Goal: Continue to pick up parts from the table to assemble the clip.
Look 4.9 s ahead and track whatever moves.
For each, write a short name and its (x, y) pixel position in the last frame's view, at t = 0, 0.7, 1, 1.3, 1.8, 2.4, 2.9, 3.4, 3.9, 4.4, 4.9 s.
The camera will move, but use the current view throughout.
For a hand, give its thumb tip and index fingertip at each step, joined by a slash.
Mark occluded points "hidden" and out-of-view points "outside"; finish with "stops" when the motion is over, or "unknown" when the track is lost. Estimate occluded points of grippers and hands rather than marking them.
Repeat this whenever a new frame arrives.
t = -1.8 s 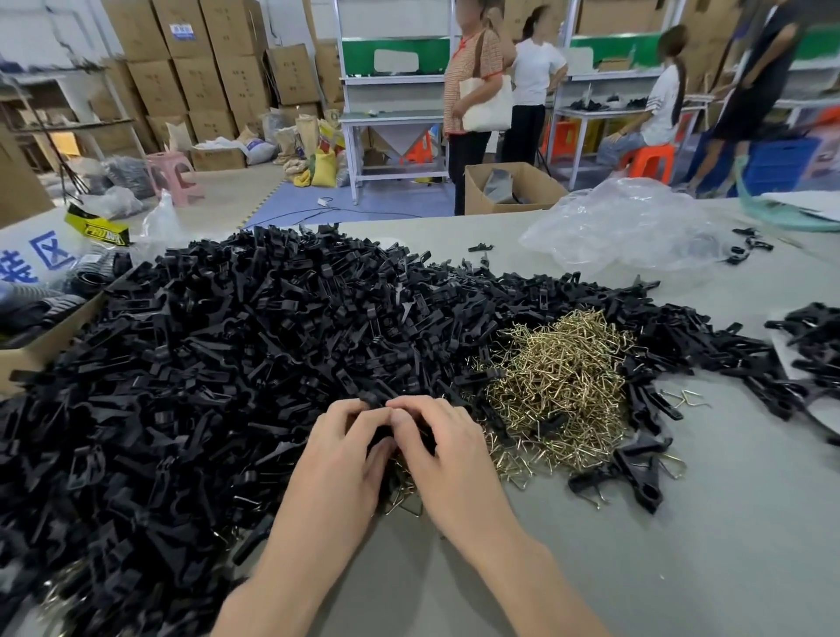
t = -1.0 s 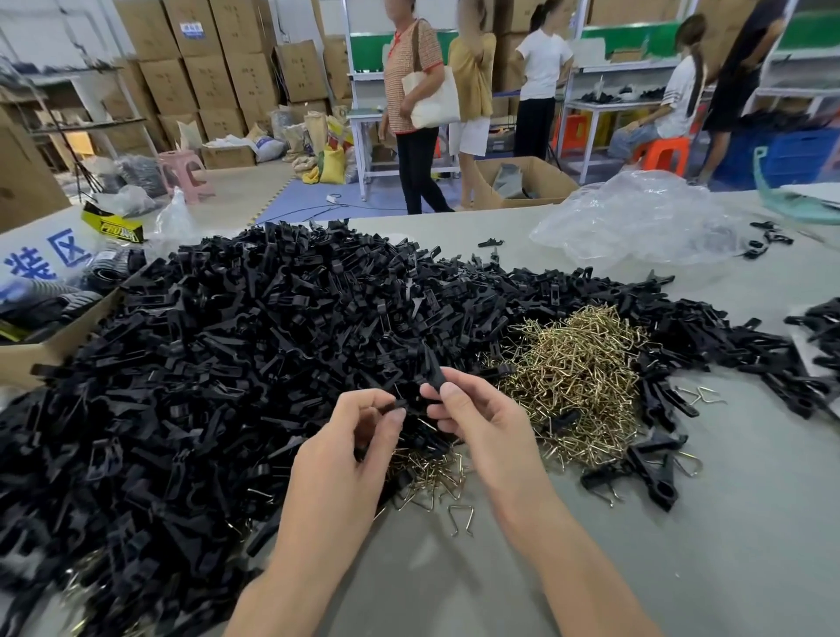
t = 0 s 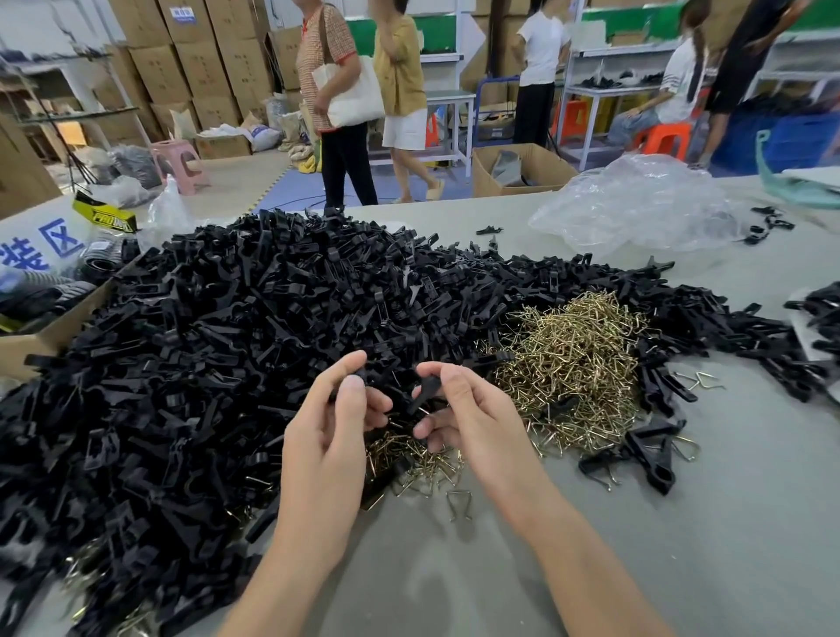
black plastic clip half: (427, 391) (410, 391) (407, 398) (415, 403) (467, 375) (473, 372) (476, 372) (439, 395) (439, 402) (462, 381) (442, 384)
black plastic clip half: (366, 378) (396, 396) (397, 401) (406, 399) (456, 368) (461, 368) (463, 369) (422, 397) (423, 398) (445, 383) (427, 376)
brass wire spring: hidden hidden hidden hidden hidden hidden (409, 419) (401, 411) (413, 409) (400, 409) (420, 397)
left hand: (349, 382)/(372, 357) (382, 388)/(401, 366) (383, 390)/(399, 383) (395, 395)/(411, 385) (436, 458)/(425, 437) (419, 440)/(413, 416) (398, 415)/(405, 415) (393, 408)/(400, 404) (401, 408)/(403, 407) (394, 408)/(394, 409) (411, 403)/(428, 403)
right hand: (443, 368)/(412, 371) (406, 400)/(394, 377) (403, 401)/(387, 385) (417, 390)/(392, 378) (470, 356)/(454, 355) (475, 349)/(458, 351) (476, 354)/(459, 353) (437, 374)/(413, 374) (433, 382)/(402, 389) (462, 361)/(429, 370) (451, 372)/(418, 359)

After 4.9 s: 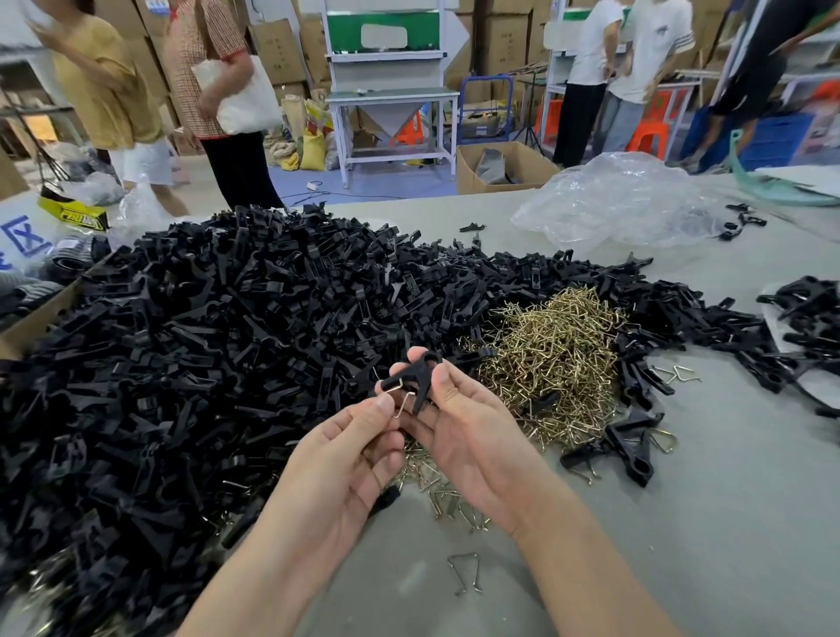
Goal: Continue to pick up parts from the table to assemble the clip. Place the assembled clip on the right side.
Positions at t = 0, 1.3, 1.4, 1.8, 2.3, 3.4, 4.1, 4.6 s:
black plastic clip half: (424, 382) (435, 390) (445, 396) (441, 406) (441, 407) hidden hidden hidden
black plastic clip half: (408, 374) (417, 390) (426, 396) (427, 406) (425, 403) hidden hidden hidden
brass wire spring: (400, 395) (425, 405) (434, 412) (431, 423) hidden hidden hidden hidden
left hand: (392, 402)/(409, 401) (422, 415)/(404, 431) (437, 421)/(411, 415) (423, 433)/(436, 428) (430, 418)/(430, 417) outside (362, 441)/(336, 415) (360, 400)/(356, 381)
right hand: (433, 370)/(399, 357) (429, 365)/(401, 368) (435, 364)/(416, 375) (427, 375)/(422, 389) (439, 372)/(418, 377) outside (417, 442)/(401, 396) (435, 407)/(412, 382)

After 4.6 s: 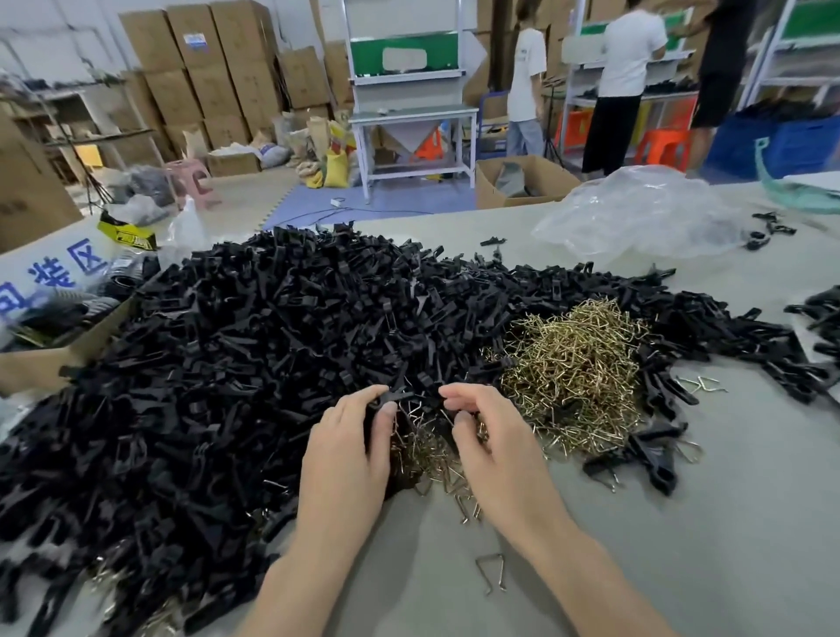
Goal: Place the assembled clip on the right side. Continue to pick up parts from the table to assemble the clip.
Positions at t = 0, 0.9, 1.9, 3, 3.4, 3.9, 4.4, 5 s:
black plastic clip half: (446, 406) (455, 387) (474, 390) (441, 409) (449, 424) (498, 385) (475, 402) (460, 413)
black plastic clip half: (390, 399) (366, 399) (396, 387) (430, 406) (439, 415) (482, 381) (460, 398) (446, 406)
brass wire spring: hidden hidden hidden hidden hidden (429, 444) (414, 426) (402, 401)
left hand: (390, 406)/(385, 388) (374, 396)/(372, 369) (397, 407)/(397, 370) (419, 415)/(430, 399) (425, 420)/(437, 393) (433, 464)/(430, 437) (407, 424)/(417, 398) (394, 404)/(400, 389)
right hand: (461, 413)/(438, 390) (445, 406)/(448, 378) (468, 397)/(461, 363) (435, 421)/(433, 379) (448, 411)/(432, 391) (503, 378)/(488, 371) (477, 385)/(462, 376) (461, 399)/(443, 386)

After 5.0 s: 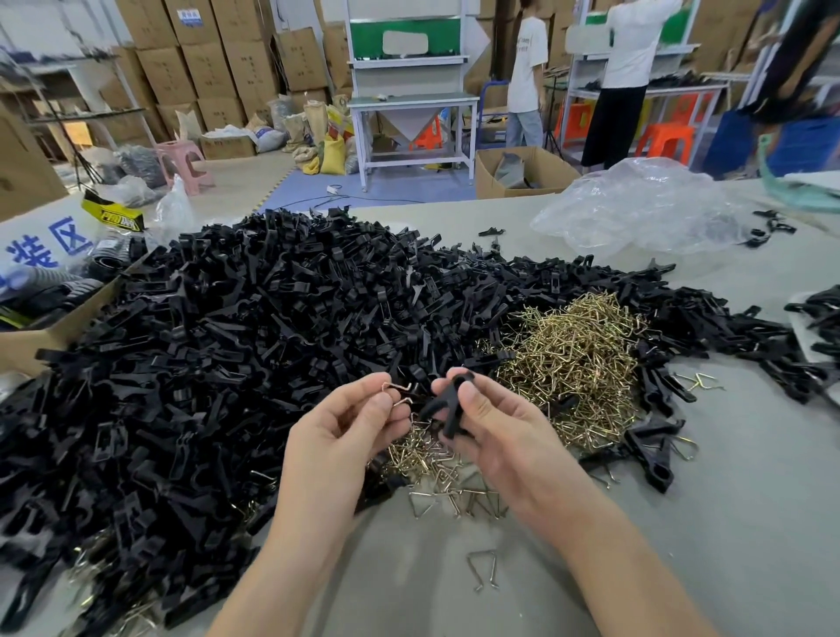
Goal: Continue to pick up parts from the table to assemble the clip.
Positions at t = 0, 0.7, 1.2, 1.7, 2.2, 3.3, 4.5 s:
black plastic clip half: (455, 406) (480, 383) (442, 406) (446, 404) (487, 415) (474, 432) hidden
black plastic clip half: (441, 399) (465, 372) (428, 392) (433, 391) (468, 416) (456, 428) hidden
brass wire spring: (395, 393) (434, 413) (427, 417) (429, 415) (474, 432) hidden hidden
left hand: (387, 396)/(393, 380) (429, 413)/(436, 422) (420, 410)/(434, 421) (428, 412)/(441, 416) (473, 444)/(474, 425) (457, 446)/(461, 444) outside
right hand: (456, 392)/(438, 378) (487, 373)/(465, 359) (450, 385)/(437, 371) (451, 387)/(436, 375) (486, 379)/(456, 388) (474, 401)/(458, 408) outside

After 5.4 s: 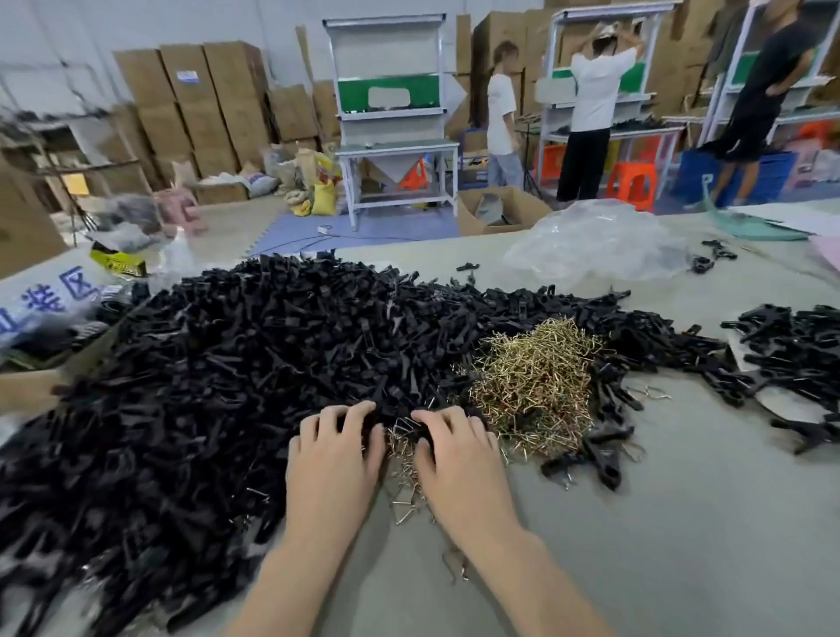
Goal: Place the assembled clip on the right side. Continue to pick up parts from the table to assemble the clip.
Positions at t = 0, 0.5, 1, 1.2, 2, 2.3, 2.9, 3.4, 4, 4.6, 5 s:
black plastic clip half: (419, 428) (406, 403) (419, 419) (432, 421) (404, 412) (406, 411) (406, 411) (414, 427) (431, 413) (454, 397) (434, 404)
black plastic clip half: (370, 420) (373, 401) (372, 412) (362, 405) (390, 415) (392, 412) (395, 415) (405, 421) (417, 408) (443, 390) (419, 399)
brass wire spring: hidden hidden hidden hidden hidden hidden (402, 505) (402, 505) (402, 505) (403, 503) (412, 423)
left hand: (376, 441)/(365, 418) (373, 414)/(377, 388) (387, 415)/(384, 363) (372, 416)/(355, 363) (386, 418)/(397, 389) (382, 413)/(395, 396) (387, 414)/(395, 403) (393, 415)/(406, 411) (386, 417)/(392, 423) (422, 512)/(403, 508) (404, 432)/(411, 427)
right hand: (420, 433)/(413, 402) (407, 409)/(401, 387) (424, 401)/(416, 394) (422, 405)/(426, 394) (408, 426)/(406, 390) (402, 427)/(396, 397) (407, 427)/(403, 400) (413, 424)/(409, 408) (433, 402)/(428, 394) (453, 388)/(446, 375) (439, 395)/(423, 379)

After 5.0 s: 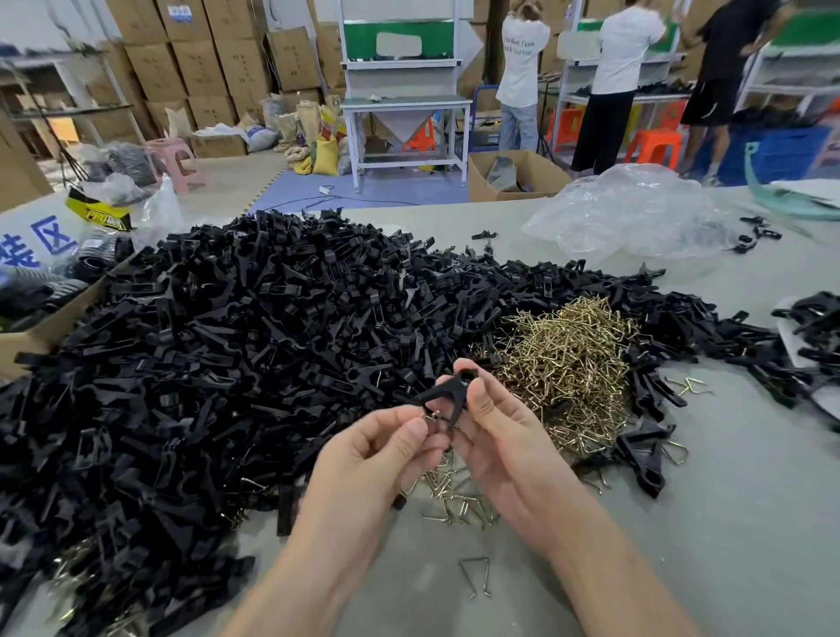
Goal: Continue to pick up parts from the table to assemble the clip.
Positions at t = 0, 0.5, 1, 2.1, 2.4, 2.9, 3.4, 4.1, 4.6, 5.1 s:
black plastic clip half: (458, 395) (447, 410) (449, 413) (453, 405) (448, 407) (482, 422) (470, 428) (458, 417) (658, 405) hidden
black plastic clip half: (441, 389) (431, 404) (430, 407) (436, 397) (432, 399) (464, 423) (454, 427) (441, 419) (640, 401) hidden
brass wire spring: (434, 419) (434, 426) (437, 434) (436, 425) (430, 419) (472, 439) (461, 440) hidden hidden hidden
left hand: (423, 428)/(431, 421) (436, 422)/(441, 448) (442, 432)/(443, 455) (440, 431)/(454, 422) (438, 426)/(454, 423) (486, 454)/(467, 422) (441, 447)/(449, 400) (472, 452)/(456, 401) (697, 439)/(644, 408) (820, 371)/(805, 335)
right hand: (465, 385)/(447, 366) (450, 395)/(425, 378) (450, 394)/(417, 380) (457, 391)/(430, 373) (450, 392)/(424, 378) (467, 392)/(457, 404) (463, 398)/(446, 410) (460, 393)/(436, 387) (675, 406)/(639, 372) (806, 413)/(752, 394)

